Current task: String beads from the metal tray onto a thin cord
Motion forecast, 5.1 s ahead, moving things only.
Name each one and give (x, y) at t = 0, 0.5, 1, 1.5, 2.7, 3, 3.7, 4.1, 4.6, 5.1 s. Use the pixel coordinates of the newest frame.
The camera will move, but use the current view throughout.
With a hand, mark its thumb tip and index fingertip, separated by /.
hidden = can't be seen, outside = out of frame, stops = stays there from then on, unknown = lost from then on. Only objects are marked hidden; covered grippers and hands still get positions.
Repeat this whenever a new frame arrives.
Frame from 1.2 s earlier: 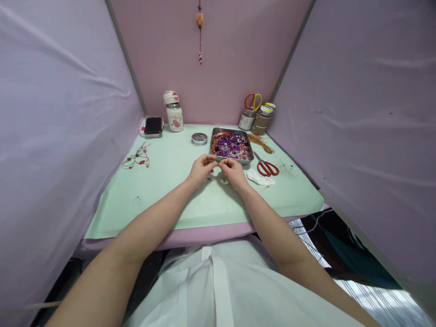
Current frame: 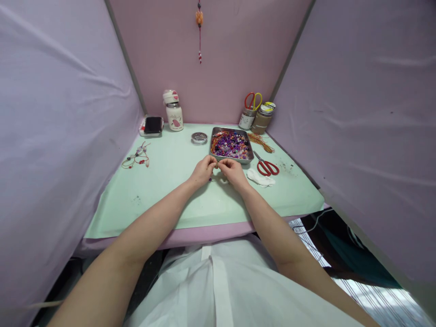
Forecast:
left hand: (214, 164)/(216, 165) (215, 163)/(216, 162) (216, 163)/(217, 162) (216, 166)/(218, 164) (211, 161)/(212, 161) (209, 159)/(209, 159) (207, 156)/(207, 156) (209, 157)/(208, 157) (208, 156)/(207, 157) (206, 154)/(204, 156)
right hand: (218, 164)/(218, 167) (218, 163)/(218, 166) (218, 164)/(218, 167) (219, 166)/(218, 168) (211, 164)/(212, 164) (209, 161)/(210, 164) (207, 159)/(211, 161) (208, 160)/(210, 161) (209, 159)/(210, 158) (214, 158)/(214, 157)

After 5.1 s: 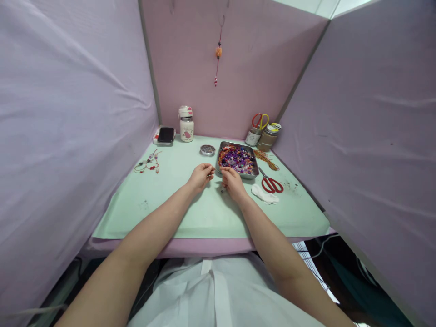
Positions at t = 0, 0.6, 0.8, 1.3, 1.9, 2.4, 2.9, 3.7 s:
left hand: (214, 166)/(212, 168) (221, 173)/(220, 175) (223, 183)/(222, 178) (216, 169)/(214, 168) (206, 165)/(210, 159) (208, 170)/(214, 160) (212, 172)/(217, 165) (222, 173)/(220, 172)
right hand: (222, 170)/(221, 169) (229, 165)/(228, 166) (232, 163)/(230, 163) (232, 163)/(231, 163) (232, 165)/(225, 167) (222, 173)/(221, 171) (211, 179)/(206, 180) (224, 169)/(223, 171)

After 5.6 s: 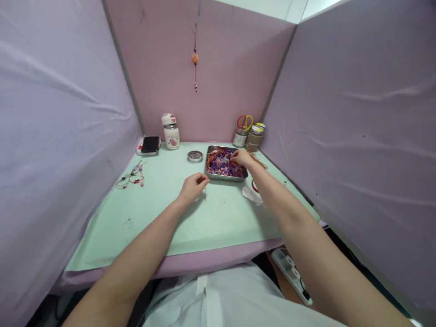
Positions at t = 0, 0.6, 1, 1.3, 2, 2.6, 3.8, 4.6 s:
metal tray of beads: (225, 163) (225, 163) (226, 163) (226, 172) (228, 175) stops
thin beaded cord: (205, 188) (205, 188) (205, 186) (202, 185) (206, 186) (205, 185) (189, 179) (184, 178)
left hand: (208, 180)/(208, 182) (208, 180)/(208, 183) (206, 177)/(205, 179) (203, 174)/(203, 176) (207, 178)/(207, 180) (207, 178)/(207, 180) (191, 167)/(190, 169) (184, 163)/(184, 165)
right hand: (228, 162)/(229, 162) (228, 161)/(226, 159) (228, 182)/(228, 180) (230, 194)/(228, 193) (226, 182)/(218, 180) (230, 178)/(227, 179) (214, 196)/(212, 198) (190, 194)/(187, 195)

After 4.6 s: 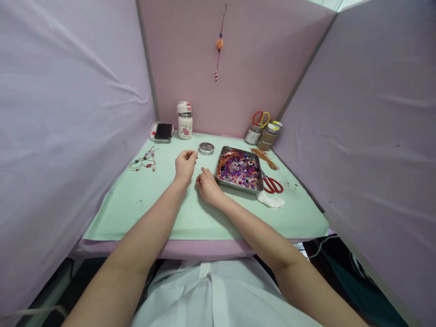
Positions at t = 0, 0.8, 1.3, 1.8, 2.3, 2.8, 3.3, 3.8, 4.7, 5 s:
thin beaded cord: (196, 167) (218, 174) (220, 176) (219, 176) (219, 176) (219, 176) (218, 175) (212, 177) (219, 176) (219, 177)
left hand: (197, 152)/(197, 154) (220, 166)/(220, 168) (224, 170)/(222, 171) (224, 170)/(223, 171) (223, 170)/(223, 171) (224, 170)/(223, 171) (226, 171)/(223, 172) (216, 173)/(216, 174) (224, 172)/(221, 174) (224, 172)/(220, 174)
right hand: (200, 184)/(196, 184) (228, 168)/(227, 167) (229, 168)/(227, 168) (228, 169)/(226, 169) (227, 169)/(226, 169) (226, 170)/(225, 170) (227, 172)/(223, 171) (230, 172)/(225, 172) (225, 173)/(221, 175) (239, 168)/(235, 169)

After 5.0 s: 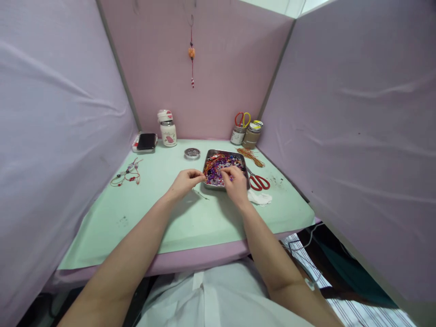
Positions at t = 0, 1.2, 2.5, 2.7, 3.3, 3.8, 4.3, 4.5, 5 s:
right hand: (223, 171)/(220, 173) (225, 173)/(222, 175) (212, 172)/(211, 171) stops

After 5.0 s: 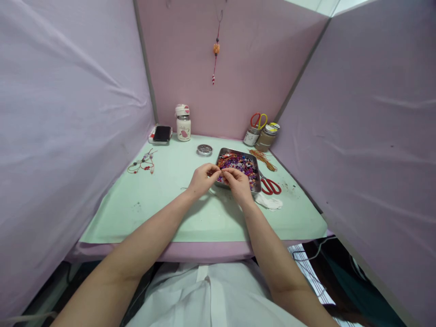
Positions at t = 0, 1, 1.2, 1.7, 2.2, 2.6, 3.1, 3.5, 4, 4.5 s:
thin beaded cord: (219, 174) (219, 174) (219, 174) (219, 177) (218, 177) (219, 178) (209, 181) (209, 183) stops
left hand: (219, 172)/(220, 174) (219, 172)/(219, 173) (219, 172)/(220, 174) (222, 173)/(221, 178) (221, 173)/(220, 178) (221, 175)/(221, 177) (207, 180)/(208, 181) (205, 184)/(210, 181) (209, 181)/(210, 182) (211, 182)/(212, 181)
right hand: (224, 172)/(222, 171) (223, 172)/(220, 172) (223, 172)/(220, 172) (223, 174)/(219, 174) (223, 174)/(220, 175) (223, 174)/(222, 177) (231, 172)/(228, 175) (233, 172)/(231, 174) (228, 173)/(226, 177) (218, 178)/(215, 173)

